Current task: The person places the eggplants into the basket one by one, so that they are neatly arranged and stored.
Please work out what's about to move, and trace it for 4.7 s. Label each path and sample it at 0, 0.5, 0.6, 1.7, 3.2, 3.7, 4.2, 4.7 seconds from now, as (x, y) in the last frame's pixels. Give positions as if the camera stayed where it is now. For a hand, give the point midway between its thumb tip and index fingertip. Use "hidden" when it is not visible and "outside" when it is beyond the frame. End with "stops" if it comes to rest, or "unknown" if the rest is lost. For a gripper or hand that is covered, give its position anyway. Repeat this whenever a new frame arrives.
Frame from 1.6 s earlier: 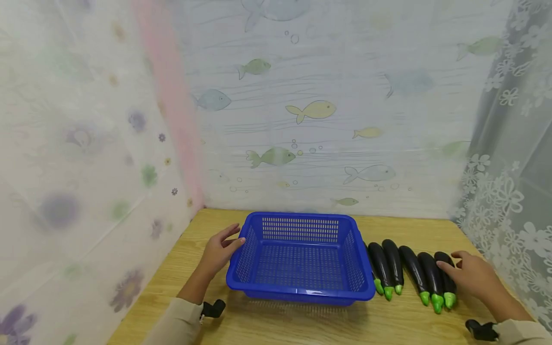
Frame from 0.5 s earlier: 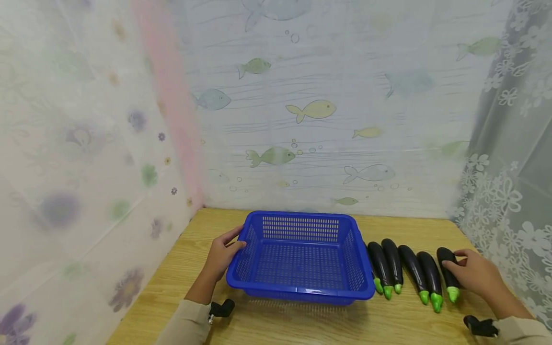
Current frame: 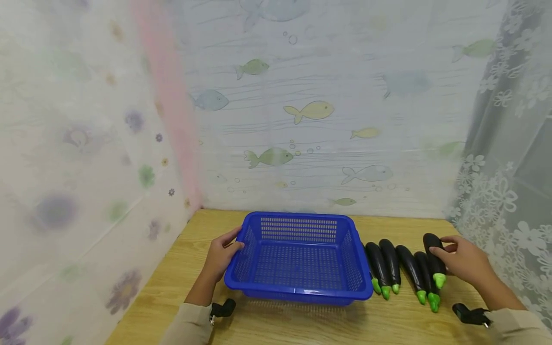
dark purple eggplant with green stem: (436, 259) (415, 249) (409, 247) (348, 237) (290, 248) (275, 253) (268, 259) (262, 261)
right hand: (433, 242) (412, 233) (405, 231) (344, 221) (288, 233) (271, 241) (267, 247) (261, 252)

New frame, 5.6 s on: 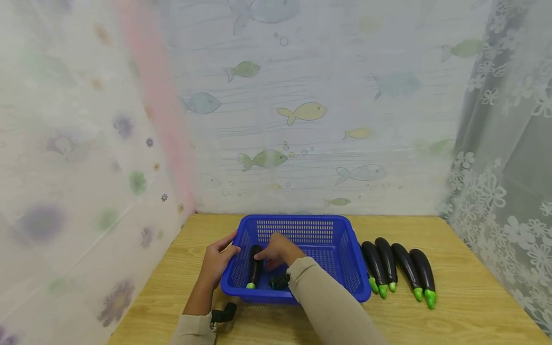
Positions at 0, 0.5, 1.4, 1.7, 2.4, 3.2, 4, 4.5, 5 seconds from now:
right hand: (260, 252) (266, 240) (294, 230) (307, 228) (343, 226) (397, 236) (421, 248) (418, 252) (417, 255)

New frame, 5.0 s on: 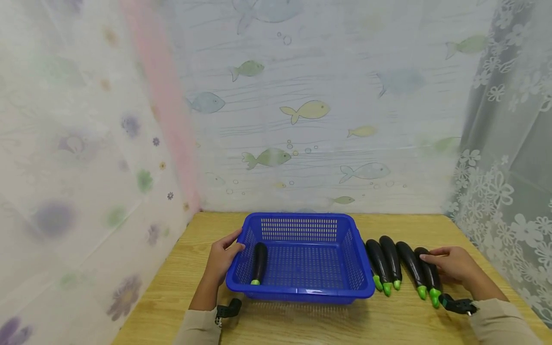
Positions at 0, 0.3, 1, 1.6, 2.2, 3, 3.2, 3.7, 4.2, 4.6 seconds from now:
dark purple eggplant with green stem: (430, 274) (431, 271) (421, 259) (406, 249) (388, 240) (361, 238) (355, 238) (338, 241) (323, 245) (313, 248)
right hand: (422, 254) (424, 250) (417, 237) (403, 229) (384, 221) (357, 218) (351, 218) (333, 221) (320, 224) (310, 228)

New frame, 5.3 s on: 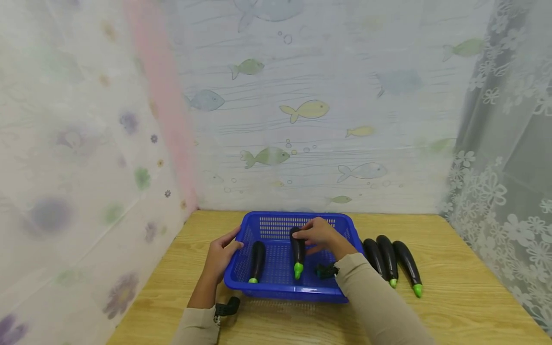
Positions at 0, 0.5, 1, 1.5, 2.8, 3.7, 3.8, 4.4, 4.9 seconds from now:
dark purple eggplant with green stem: (298, 252) (290, 256) (279, 259) (273, 261) stops
right hand: (295, 233) (287, 238) (279, 244) (273, 247) (274, 244) (283, 231) (286, 230) (309, 229) (334, 225)

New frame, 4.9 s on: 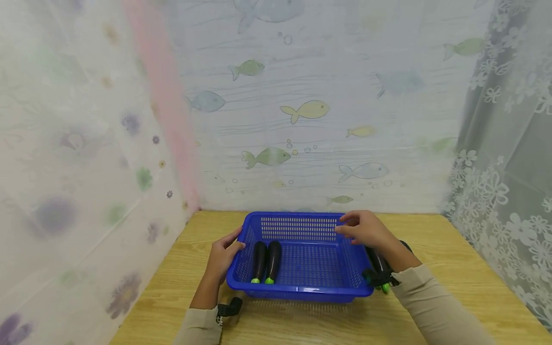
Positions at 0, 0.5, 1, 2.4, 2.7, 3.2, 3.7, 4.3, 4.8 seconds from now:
dark purple eggplant with green stem: (405, 245) (405, 245) (405, 245) (411, 265) (411, 265) (412, 264) (409, 254) (400, 243) (389, 238)
right hand: (335, 225) (358, 223) (383, 227) (405, 245) (403, 246) (404, 246) (405, 236) (396, 225) (385, 218)

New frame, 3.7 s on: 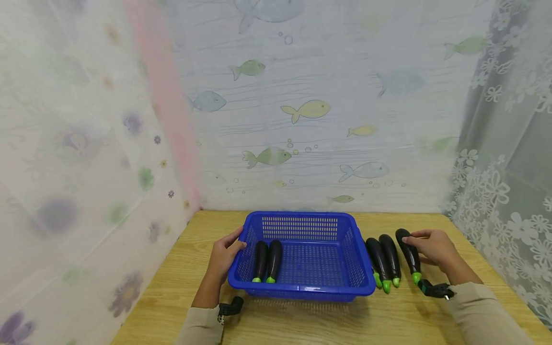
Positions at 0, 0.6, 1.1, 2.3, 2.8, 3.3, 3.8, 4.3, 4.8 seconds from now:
dark purple eggplant with green stem: (410, 253) (400, 242) (390, 237) (356, 234) (338, 234) (327, 237) (317, 242) (308, 247) (302, 255)
right hand: (406, 235) (397, 224) (386, 217) (353, 216) (336, 217) (326, 219) (316, 225) (308, 231) (303, 239)

